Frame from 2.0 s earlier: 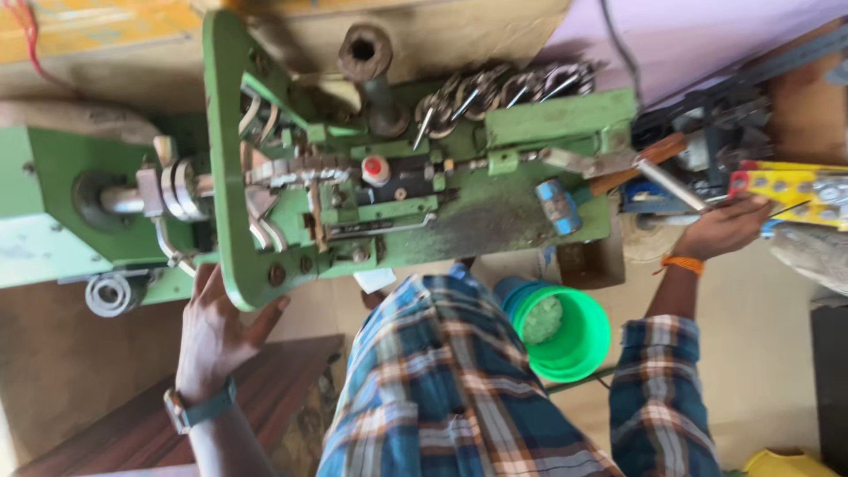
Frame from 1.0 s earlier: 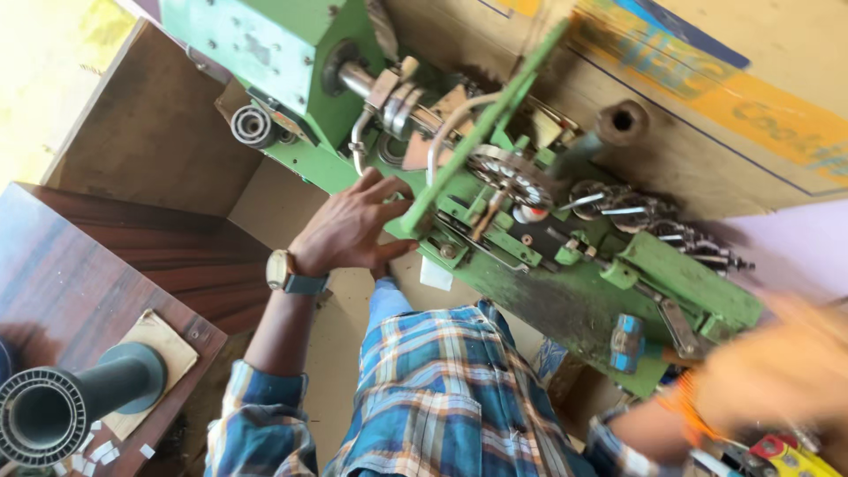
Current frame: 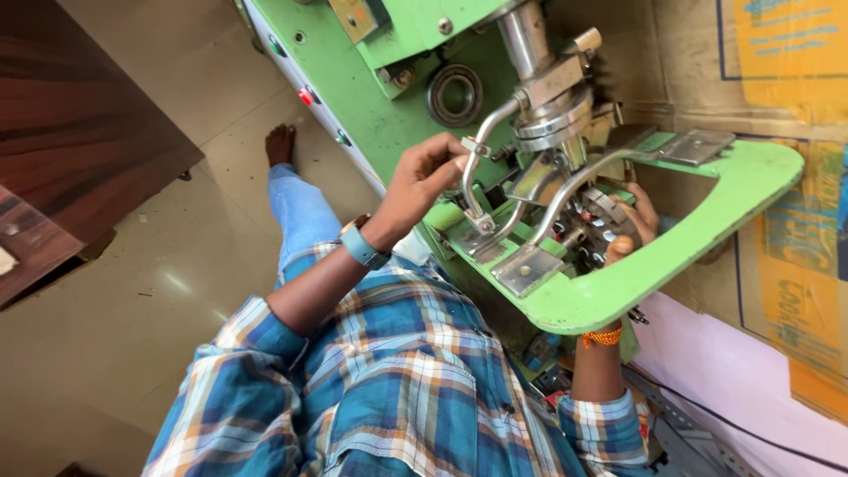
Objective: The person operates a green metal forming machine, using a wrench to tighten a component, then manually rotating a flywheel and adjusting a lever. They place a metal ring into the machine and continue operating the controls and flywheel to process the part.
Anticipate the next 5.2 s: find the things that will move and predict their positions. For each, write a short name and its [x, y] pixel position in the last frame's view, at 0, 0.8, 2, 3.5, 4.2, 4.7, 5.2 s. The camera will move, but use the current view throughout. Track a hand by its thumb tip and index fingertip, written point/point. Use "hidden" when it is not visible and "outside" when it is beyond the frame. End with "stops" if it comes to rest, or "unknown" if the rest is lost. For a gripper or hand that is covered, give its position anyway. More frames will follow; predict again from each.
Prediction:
left hand: [464, 164]/[470, 165] [427, 136]/[441, 151] [547, 182]/[558, 165] [533, 189]/[544, 176] [361, 131]/[368, 131] [341, 104]/[357, 113] [204, 170]/[219, 174]
right hand: [625, 234]/[607, 199] [616, 215]/[618, 183] [614, 226]/[630, 191] [607, 222]/[614, 193] [578, 319]/[574, 305] [502, 264]/[512, 262] [421, 179]/[430, 161]

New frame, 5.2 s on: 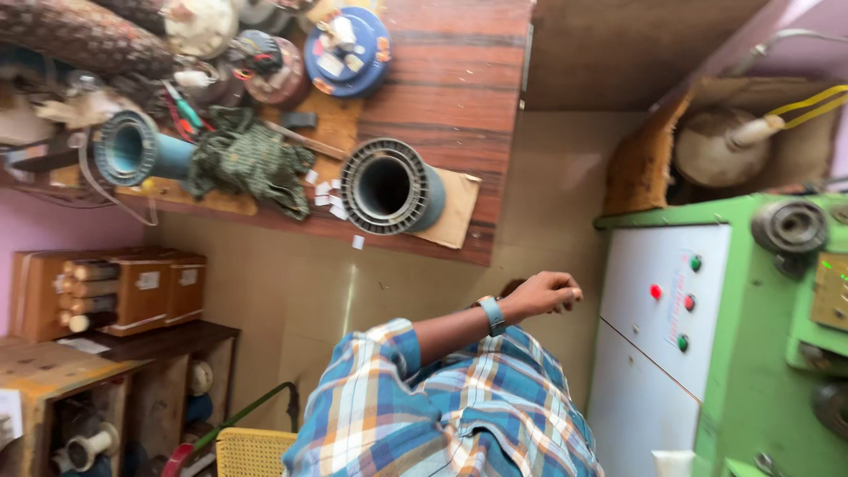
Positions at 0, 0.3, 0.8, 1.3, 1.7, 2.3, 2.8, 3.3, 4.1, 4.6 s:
blue-headed mallet with wooden handle: hidden [651, 385] [466, 72] [410, 85] stops
left hand: [581, 293]/[581, 300] [481, 261]/[485, 266] [432, 273]/[443, 277] [419, 299]/[428, 296] [625, 318]/[631, 321] outside outside outside outside/[802, 475] outside
right hand: [712, 432]/[732, 427] [649, 309]/[669, 290] [475, 148]/[455, 123] [469, 79]/[460, 69] outside outside outside outside outside outside

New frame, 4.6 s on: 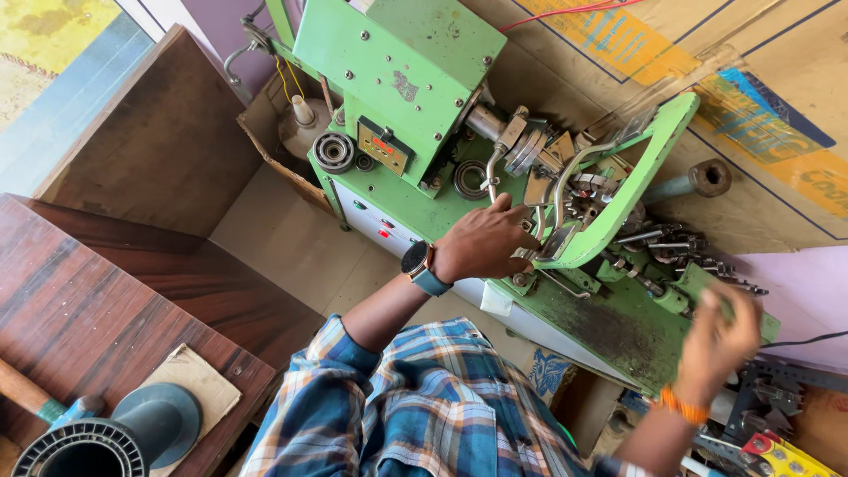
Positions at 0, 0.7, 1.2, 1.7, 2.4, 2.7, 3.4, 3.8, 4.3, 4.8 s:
rotating steel hub with curved winding arm: [510, 146] [508, 149] [514, 147] [528, 146] [537, 150] [540, 152] [541, 150] [515, 148] [510, 143] [506, 150]
left hand: [527, 270]/[540, 252] [525, 283]/[544, 251] [515, 280]/[531, 258] [509, 274]/[524, 253] [505, 277]/[519, 246] [503, 275]/[518, 247] [500, 274]/[519, 250] [509, 270]/[527, 252] [515, 270]/[535, 250] [442, 162]/[467, 168]
right hand: [706, 295]/[709, 292] [585, 192]/[596, 177] [603, 246]/[585, 226] [584, 230]/[567, 215] [590, 234]/[592, 227] [594, 272]/[591, 266] [580, 267]/[573, 264] [655, 209]/[645, 208] [581, 185]/[592, 175] [582, 190]/[589, 176]

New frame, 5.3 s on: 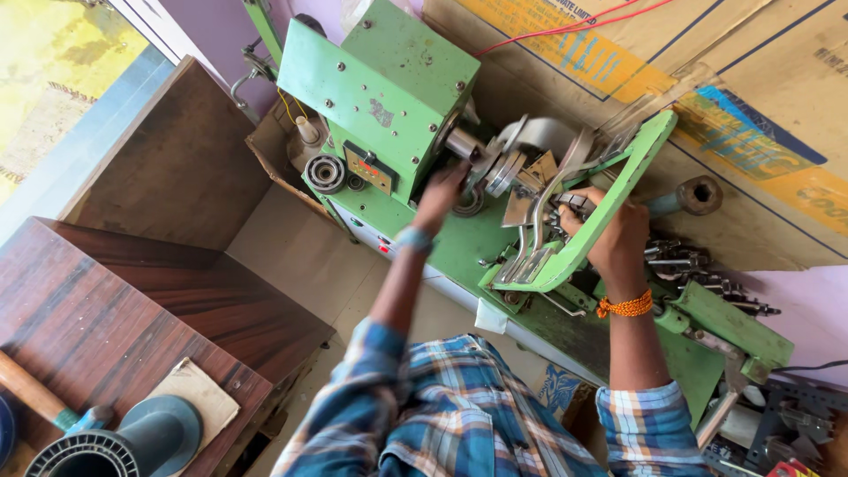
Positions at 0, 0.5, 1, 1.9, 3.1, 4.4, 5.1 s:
slotted metal stator ring: [580, 212] [580, 208] [575, 206] [580, 219] [543, 212] [577, 215] [580, 219]
left hand: [465, 163]/[473, 174] [321, 215]/[331, 211] [330, 255]/[335, 245] [407, 314]/[405, 311] [411, 323]/[410, 317] [398, 336]/[394, 333] [406, 341]/[404, 335]
right hand: [562, 207]/[572, 195] [563, 207]/[573, 200] [552, 203]/[564, 190] [622, 202]/[596, 184] [545, 249]/[580, 221] [607, 183]/[586, 190] [615, 189]/[592, 194]

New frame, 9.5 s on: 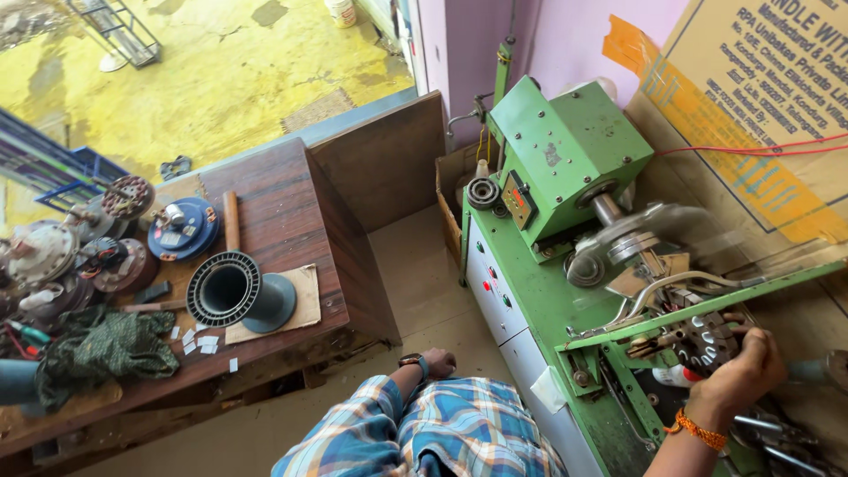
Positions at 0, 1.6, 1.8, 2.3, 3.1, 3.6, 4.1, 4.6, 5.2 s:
slotted metal stator ring: [702, 342] [684, 326] [689, 331] [691, 339] [691, 339] [691, 339] [691, 339] [699, 356] [696, 345]
rotating steel hub with curved winding arm: [628, 238] [628, 238] [628, 238] [628, 238] [613, 255] [612, 244] [606, 240] [618, 255] [620, 253]
left hand: [459, 371]/[461, 367] [446, 246]/[454, 243] [456, 247]/[464, 244] [535, 267]/[545, 267] [573, 333]/[573, 321] [564, 357]/[586, 337] [567, 358]/[586, 332] [576, 365]/[588, 342] [579, 361]/[588, 336]
right hand: [752, 338]/[732, 336] [759, 392]/[754, 391] [790, 413]/[785, 411] outside outside outside unknown

